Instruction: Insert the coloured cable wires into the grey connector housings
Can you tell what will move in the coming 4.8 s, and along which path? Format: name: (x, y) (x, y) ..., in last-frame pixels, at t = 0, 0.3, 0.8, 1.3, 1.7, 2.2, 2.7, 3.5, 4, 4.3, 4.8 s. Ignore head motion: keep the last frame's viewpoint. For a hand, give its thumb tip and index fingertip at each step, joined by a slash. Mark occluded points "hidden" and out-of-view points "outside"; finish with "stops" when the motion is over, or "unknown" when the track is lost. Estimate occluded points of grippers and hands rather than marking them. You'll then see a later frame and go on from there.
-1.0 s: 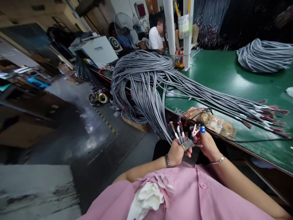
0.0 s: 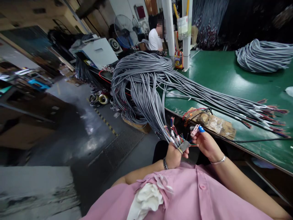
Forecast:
bunch of grey cables with coloured wire ends: (176, 140) (178, 137) (178, 138) (182, 145) (177, 140) (178, 143) (172, 139) (174, 140) (175, 141) (177, 142) (175, 139)
left hand: (187, 142)/(187, 148) (188, 138)/(188, 146) (188, 140)/(188, 147) (193, 149)/(190, 153) (187, 141)/(187, 149) (188, 145)/(188, 152) (183, 141)/(184, 149) (185, 142)/(186, 151) (186, 144)/(186, 150) (187, 144)/(186, 151) (186, 142)/(186, 148)
right hand: (200, 127)/(194, 130) (203, 128)/(197, 133) (203, 126)/(195, 130) (191, 144)/(192, 145) (196, 144)/(193, 142) (189, 142)/(190, 145) (188, 142)/(189, 144) (189, 142)/(190, 143) (195, 137)/(192, 140) (192, 141)/(191, 144) (202, 130)/(195, 135)

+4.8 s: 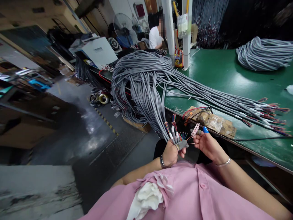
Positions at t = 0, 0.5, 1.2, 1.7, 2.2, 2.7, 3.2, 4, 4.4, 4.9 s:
bunch of grey cables with coloured wire ends: (175, 138) (181, 137) (178, 140) (179, 137) (179, 137) (178, 138) (179, 136) (179, 137) (180, 139) (175, 138)
right hand: (202, 129)/(195, 134) (202, 125)/(194, 130) stops

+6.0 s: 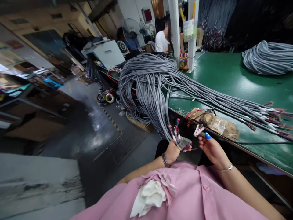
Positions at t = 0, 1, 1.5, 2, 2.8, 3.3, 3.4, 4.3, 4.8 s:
bunch of grey cables with coloured wire ends: (177, 140) (186, 161) (155, 156) (181, 155) (174, 153) (123, 146) (120, 146) (180, 141) (181, 142)
right hand: (207, 135)/(202, 136) (195, 167)/(194, 162) unknown

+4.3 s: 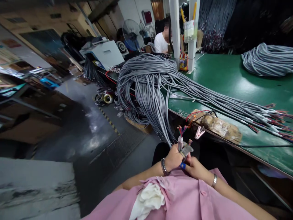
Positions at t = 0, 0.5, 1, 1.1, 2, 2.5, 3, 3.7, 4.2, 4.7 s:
bunch of grey cables with coloured wire ends: (181, 144) (182, 145) (179, 145) (177, 144) (181, 146) (176, 145) (173, 145) (181, 136) (184, 135) (180, 137)
left hand: (191, 148)/(191, 155) (193, 151)/(189, 158) (192, 148)/(190, 156) (189, 146)/(189, 153) (194, 151)/(191, 159) (188, 147)/(187, 155) (187, 146)/(186, 154) (195, 144)/(191, 149) (197, 143)/(195, 148) (195, 145)/(191, 151)
right hand: (181, 165)/(182, 167) (192, 147)/(192, 149) (195, 145)/(195, 148) (195, 146)/(196, 149) (194, 147)/(193, 148) (193, 148)/(192, 148) (192, 149)/(193, 153) (205, 130)/(196, 134) (206, 128)/(196, 129) (205, 130)/(198, 131)

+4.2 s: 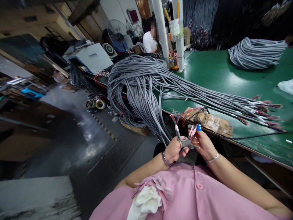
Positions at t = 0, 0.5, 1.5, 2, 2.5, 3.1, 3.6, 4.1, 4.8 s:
bunch of grey cables with coloured wire ends: (179, 135) (175, 137) (173, 139) (175, 137) (175, 137) (173, 139) (175, 138) stops
right hand: (199, 125)/(190, 127) (198, 127)/(191, 129) (197, 127)/(191, 131) (198, 126)/(190, 130) (198, 126)/(191, 130) (200, 126)/(193, 128) (197, 127)/(193, 132) stops

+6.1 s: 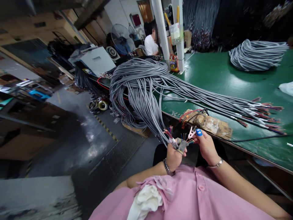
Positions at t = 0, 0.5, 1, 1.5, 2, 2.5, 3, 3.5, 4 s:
bunch of grey cables with coloured wire ends: (174, 142) (176, 141) (178, 148) (174, 143) (175, 146) (172, 145) stops
left hand: (185, 141)/(186, 147) (186, 142)/(186, 148) (189, 151)/(186, 157) (185, 145)/(185, 152) (187, 151)/(187, 159) (184, 147)/(184, 154) (182, 146)/(183, 153) stops
right hand: (197, 131)/(194, 135) (198, 128)/(191, 130) (187, 146)/(188, 147) (189, 147)/(189, 147) (186, 146)/(186, 147) (184, 144)/(186, 147) (184, 143)/(184, 144) (184, 143)/(186, 145) (183, 145)/(183, 147)

